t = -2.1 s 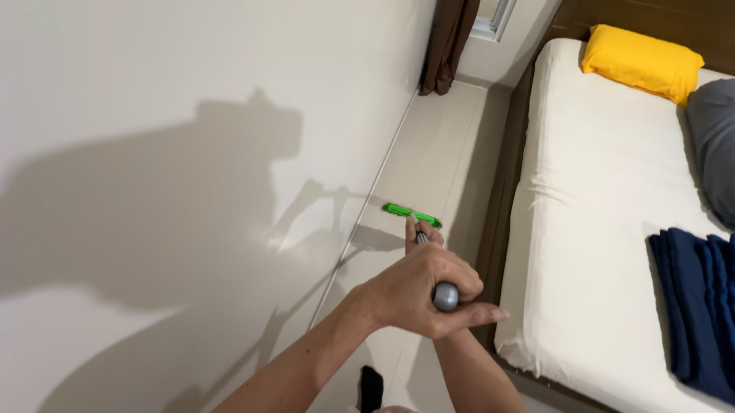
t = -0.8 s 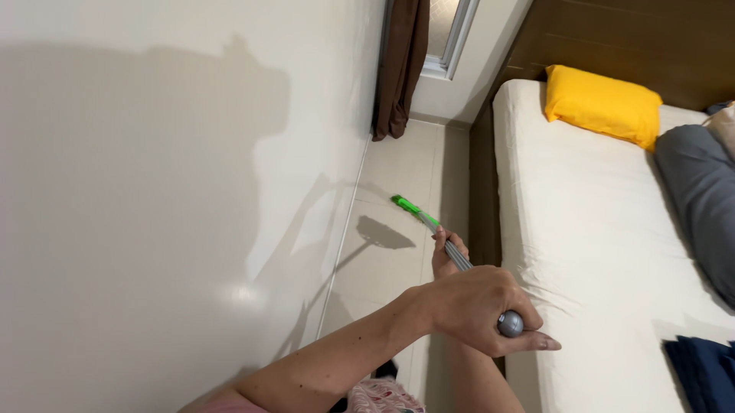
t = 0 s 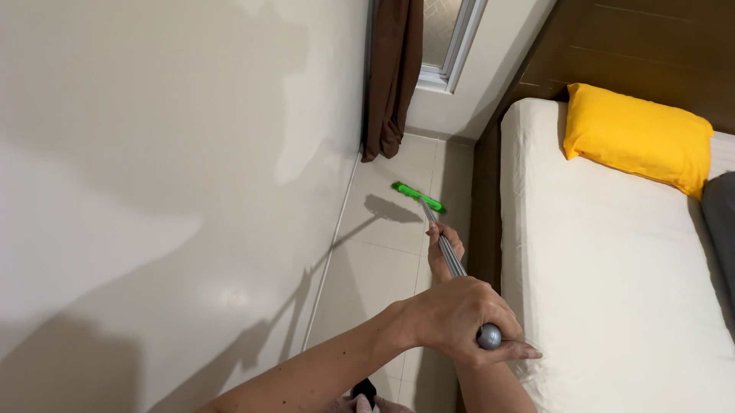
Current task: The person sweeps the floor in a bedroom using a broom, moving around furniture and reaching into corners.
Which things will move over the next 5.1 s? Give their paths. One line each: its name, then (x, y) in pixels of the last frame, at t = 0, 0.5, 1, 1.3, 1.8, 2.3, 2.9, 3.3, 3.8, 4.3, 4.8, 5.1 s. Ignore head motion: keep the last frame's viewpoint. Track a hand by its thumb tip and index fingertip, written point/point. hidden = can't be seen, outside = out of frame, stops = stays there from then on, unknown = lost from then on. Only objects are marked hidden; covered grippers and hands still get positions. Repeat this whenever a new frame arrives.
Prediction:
green broom with gray handle: (446, 245) (455, 178) (458, 131) (467, 111) (476, 104) (475, 106) (469, 92) (473, 86) (502, 56) (507, 41) (505, 98) (497, 143)
left hand: (530, 361)/(502, 357) (511, 229)/(488, 233) (496, 146)/(475, 158) (507, 124)/(481, 134) (513, 97)/(507, 104) (522, 86)/(499, 94) (505, 92)/(478, 97) (508, 75)/(481, 81) (544, 12)/(519, 34) outside (542, 53)/(532, 61) (523, 92)/(512, 102)
right hand: (433, 225)/(433, 228) (443, 176)/(446, 179) (451, 146)/(455, 146) (457, 129)/(459, 130) (461, 122)/(464, 123) (455, 130)/(463, 139) (489, 113)/(470, 110) (498, 116)/(477, 109) (501, 77)/(492, 80) (483, 73)/(491, 71) (480, 125)/(487, 128) (476, 173)/(482, 178)

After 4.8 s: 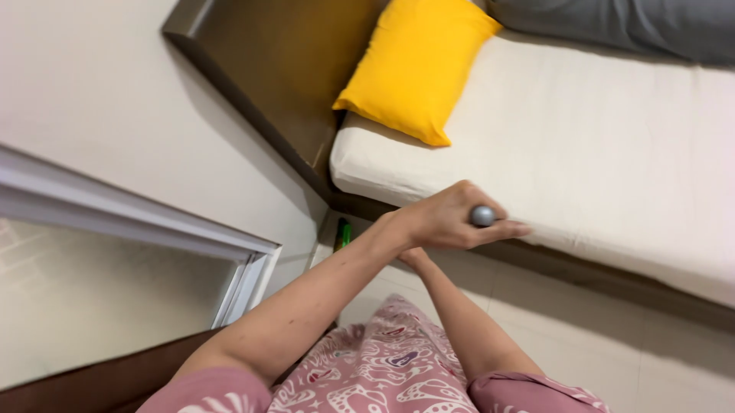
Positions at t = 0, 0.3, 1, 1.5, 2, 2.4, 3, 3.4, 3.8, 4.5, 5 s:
green broom with gray handle: (413, 226) (498, 262) (471, 282) (630, 349) (688, 360) (701, 379) outside outside (479, 378) outside outside
left hand: (517, 231)/(495, 238) (680, 329)/(643, 329) (694, 305)/(630, 310) outside outside outside outside outside outside/(599, 400) outside outside
right hand: (381, 235)/(381, 222) (457, 257)/(459, 247) (427, 250)/(437, 232) (585, 291)/(592, 275) (595, 294)/(620, 279) (617, 313)/(642, 300) outside/(719, 345) (614, 371)/(597, 362) (440, 368)/(436, 363) outside/(477, 404) outside

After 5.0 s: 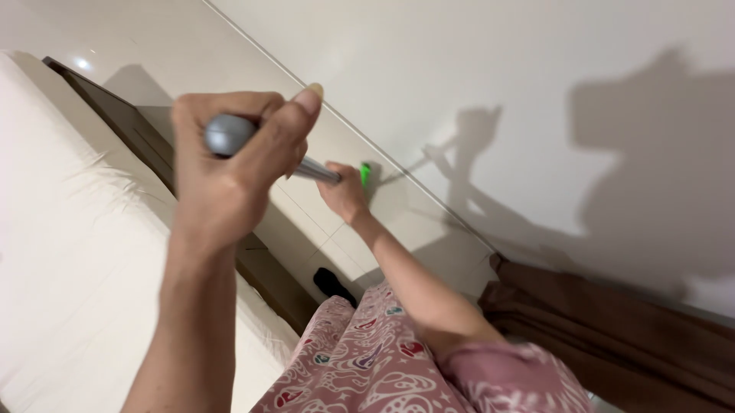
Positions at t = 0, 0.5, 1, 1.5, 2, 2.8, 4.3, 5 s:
green broom with gray handle: (323, 173) (328, 192) (214, 111) (219, 87) (240, 81) outside (67, 27) (86, 37)
left hand: (301, 93)/(276, 170) (269, 100)/(241, 141) outside/(109, 49) outside outside/(125, 1) outside outside outside
right hand: (319, 173)/(328, 183) (349, 206)/(350, 214) (240, 124)/(246, 135) (264, 111)/(276, 126) (287, 113)/(290, 122) (193, 10)/(200, 18) (143, 126)/(166, 117) (130, 102)/(128, 104)

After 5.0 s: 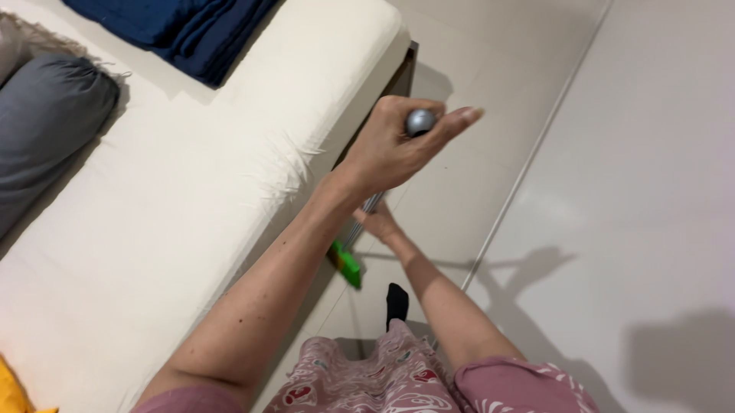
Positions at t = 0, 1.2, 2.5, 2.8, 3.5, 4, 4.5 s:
green broom with gray handle: (369, 206) (422, 181) (423, 65) (440, 54) outside outside outside
left hand: (468, 116)/(426, 154) (534, 49)/(492, 104) outside outside outside outside outside
right hand: (347, 204)/(351, 192) (383, 198)/(383, 174) (379, 113)/(383, 102) (400, 94)/(399, 77) (480, 1)/outside outside (469, 35)/(460, 22)

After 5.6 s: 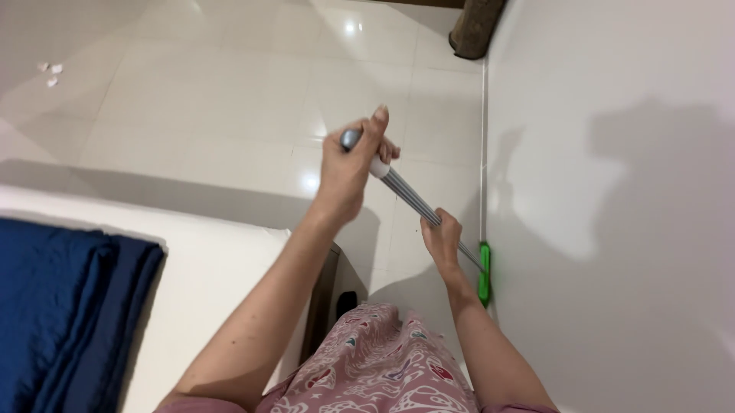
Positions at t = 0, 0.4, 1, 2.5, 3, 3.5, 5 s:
green broom with gray handle: (421, 208) (372, 191) (367, 125) (385, 91) (324, 38) outside outside
left hand: (380, 115)/(376, 159) (338, 98)/(324, 144) (367, 2)/(339, 64) outside/(330, 30) outside outside outside
right hand: (426, 216)/(429, 228) (377, 203)/(378, 213) (363, 147)/(375, 162) (395, 122)/(398, 126) (327, 85)/(332, 93) (347, 52)/(357, 60) (398, 29)/(403, 35)

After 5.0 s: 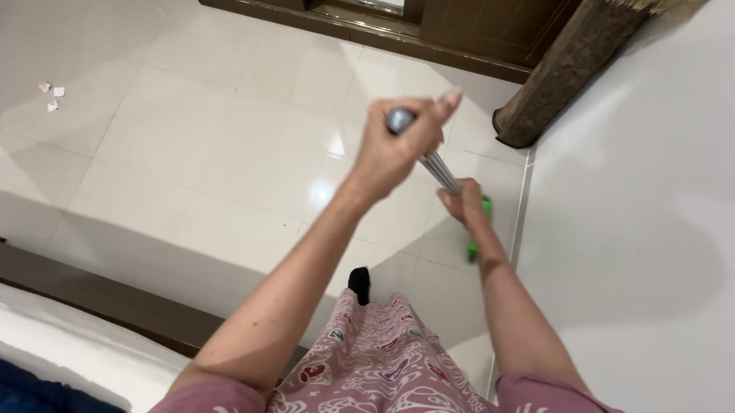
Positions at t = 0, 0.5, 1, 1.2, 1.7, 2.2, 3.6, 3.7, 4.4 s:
green broom with gray handle: (446, 178) (368, 126) (352, 80) (407, 44) (467, 55) outside outside outside outside
left hand: (450, 105)/(430, 149) (338, 2)/(329, 63) outside outside outside outside outside outside outside
right hand: (442, 193)/(448, 201) (371, 154)/(380, 165) (334, 99)/(340, 106) (401, 96)/(412, 106) (458, 94)/(462, 108) (371, 49)/(378, 53) outside outside outside

